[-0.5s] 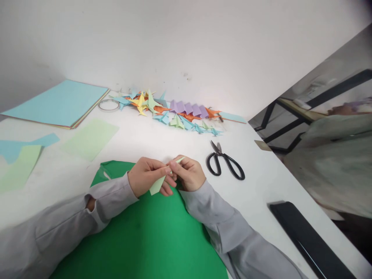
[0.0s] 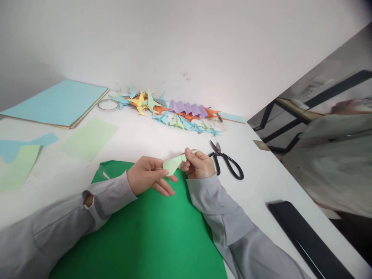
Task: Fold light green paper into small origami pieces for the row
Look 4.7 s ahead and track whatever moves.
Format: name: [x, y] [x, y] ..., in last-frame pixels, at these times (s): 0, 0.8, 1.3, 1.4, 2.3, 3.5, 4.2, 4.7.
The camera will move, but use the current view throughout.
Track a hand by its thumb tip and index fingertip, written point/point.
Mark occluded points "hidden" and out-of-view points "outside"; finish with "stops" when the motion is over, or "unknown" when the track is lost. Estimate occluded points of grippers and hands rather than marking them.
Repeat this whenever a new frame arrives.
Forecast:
light green folded origami piece: [174, 163] [174, 159] [171, 153] [171, 153] [171, 157] [172, 155] [170, 156] [169, 157]
left hand: [179, 173]/[173, 176] [171, 168]/[170, 161] [168, 164]/[166, 155] [169, 164]/[166, 156] [170, 168]/[170, 163] [169, 161]/[166, 163] [167, 160]/[162, 162] [167, 161]/[160, 163]
right hand: [183, 148]/[186, 158] [187, 145]/[185, 154] [167, 163]/[164, 160] [168, 161]/[166, 158] [170, 159]/[168, 153] [168, 162]/[168, 159] stops

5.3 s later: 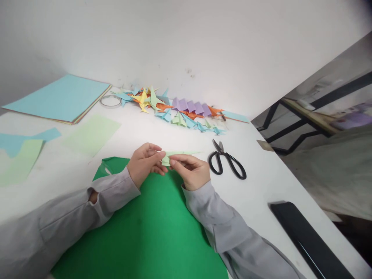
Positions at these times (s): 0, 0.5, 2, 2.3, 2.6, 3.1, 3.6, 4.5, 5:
light green folded origami piece: [172, 156] [172, 155] [173, 155] [171, 155] [169, 157] [172, 158] [172, 167] [169, 151] [167, 159]
left hand: [170, 153]/[161, 151] [171, 158]/[162, 152] [173, 160]/[163, 152] [175, 164]/[164, 155] [175, 163]/[164, 154] [173, 164]/[167, 152] [174, 170]/[171, 155] [165, 152]/[157, 134] [169, 159]/[172, 159]
right hand: [169, 160]/[170, 157] [169, 160]/[170, 158] [171, 161]/[169, 154] [170, 162]/[167, 157] [169, 163]/[166, 156] [175, 159]/[174, 153] [173, 173]/[167, 167] [178, 155]/[178, 160] [172, 160]/[170, 159]

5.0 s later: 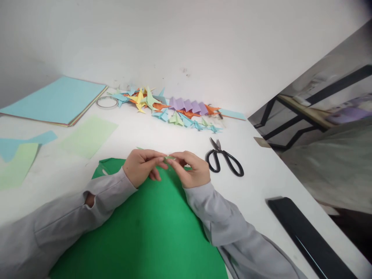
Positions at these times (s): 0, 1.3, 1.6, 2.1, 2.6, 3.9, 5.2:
light green folded origami piece: [164, 159] [161, 151] [162, 152] [162, 153] [162, 153] [162, 153] [165, 156]
left hand: [166, 159]/[169, 159] [170, 158]/[166, 159] [169, 160]/[164, 161] [169, 161]/[162, 161] [169, 160]/[162, 161] [169, 160]/[161, 159] [173, 163]/[162, 161]

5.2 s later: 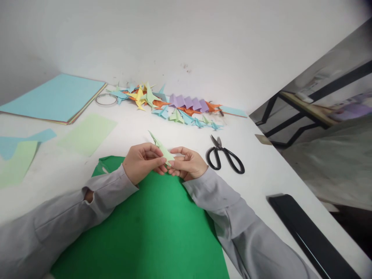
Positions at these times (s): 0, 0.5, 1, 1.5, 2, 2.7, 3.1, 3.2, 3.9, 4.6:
light green folded origami piece: [165, 152] [165, 152] [164, 150] [162, 147] stops
left hand: [173, 159]/[162, 157] [174, 161]/[162, 158] [171, 158]/[162, 156] [168, 152]/[160, 152] [168, 157]/[164, 153] [166, 158]/[166, 152] [169, 157]/[166, 152] [169, 156]/[165, 152] stops
right hand: [168, 163]/[172, 152] [169, 163]/[170, 152] [166, 160]/[170, 155] [169, 157]/[171, 151] [165, 159]/[170, 152] [165, 159]/[167, 159] [166, 158]/[167, 157] [167, 157]/[167, 157] [166, 155]/[169, 156] [167, 154]/[172, 156]

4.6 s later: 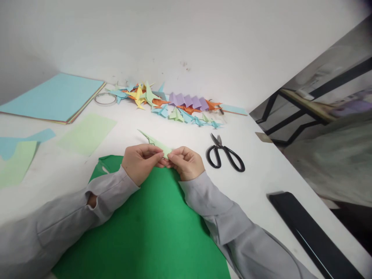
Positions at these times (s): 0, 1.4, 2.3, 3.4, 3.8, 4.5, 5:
light green folded origami piece: [162, 146] [160, 148] [162, 149] [162, 151] [170, 144] [168, 146] [167, 150]
left hand: [168, 154]/[164, 154] [166, 154]/[163, 154] [167, 154]/[163, 152] [168, 156]/[165, 149] [154, 137]/[146, 124] [160, 144]/[157, 143] [160, 144]/[156, 145]
right hand: [166, 154]/[172, 155] [165, 155]/[171, 153] [164, 158]/[171, 151] [165, 159]/[168, 147] [181, 150]/[181, 142] [179, 142]/[177, 146] [178, 149]/[172, 152]

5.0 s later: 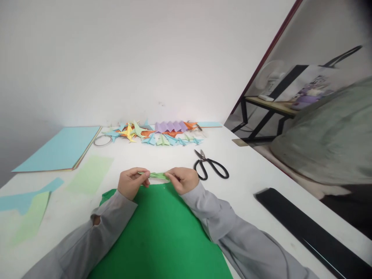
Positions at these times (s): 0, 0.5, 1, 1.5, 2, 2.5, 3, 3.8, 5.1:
light green folded origami piece: [158, 176] [158, 169] [159, 174] [162, 178] [162, 171] [160, 173] [160, 166] [163, 165] [170, 168]
left hand: [151, 172]/[149, 173] [151, 167]/[149, 168] [156, 172]/[154, 173] [158, 176]/[158, 178] [153, 170]/[152, 171] [153, 171]/[152, 171] [150, 168]/[149, 167] [152, 170]/[151, 170] [160, 181]/[161, 180]
right hand: [167, 173]/[163, 176] [166, 172]/[165, 174] [165, 173]/[165, 172] [169, 174]/[164, 175] [170, 169]/[170, 162] [170, 171]/[168, 172] [167, 167]/[166, 176] [169, 163]/[175, 172] [160, 177]/[164, 181]

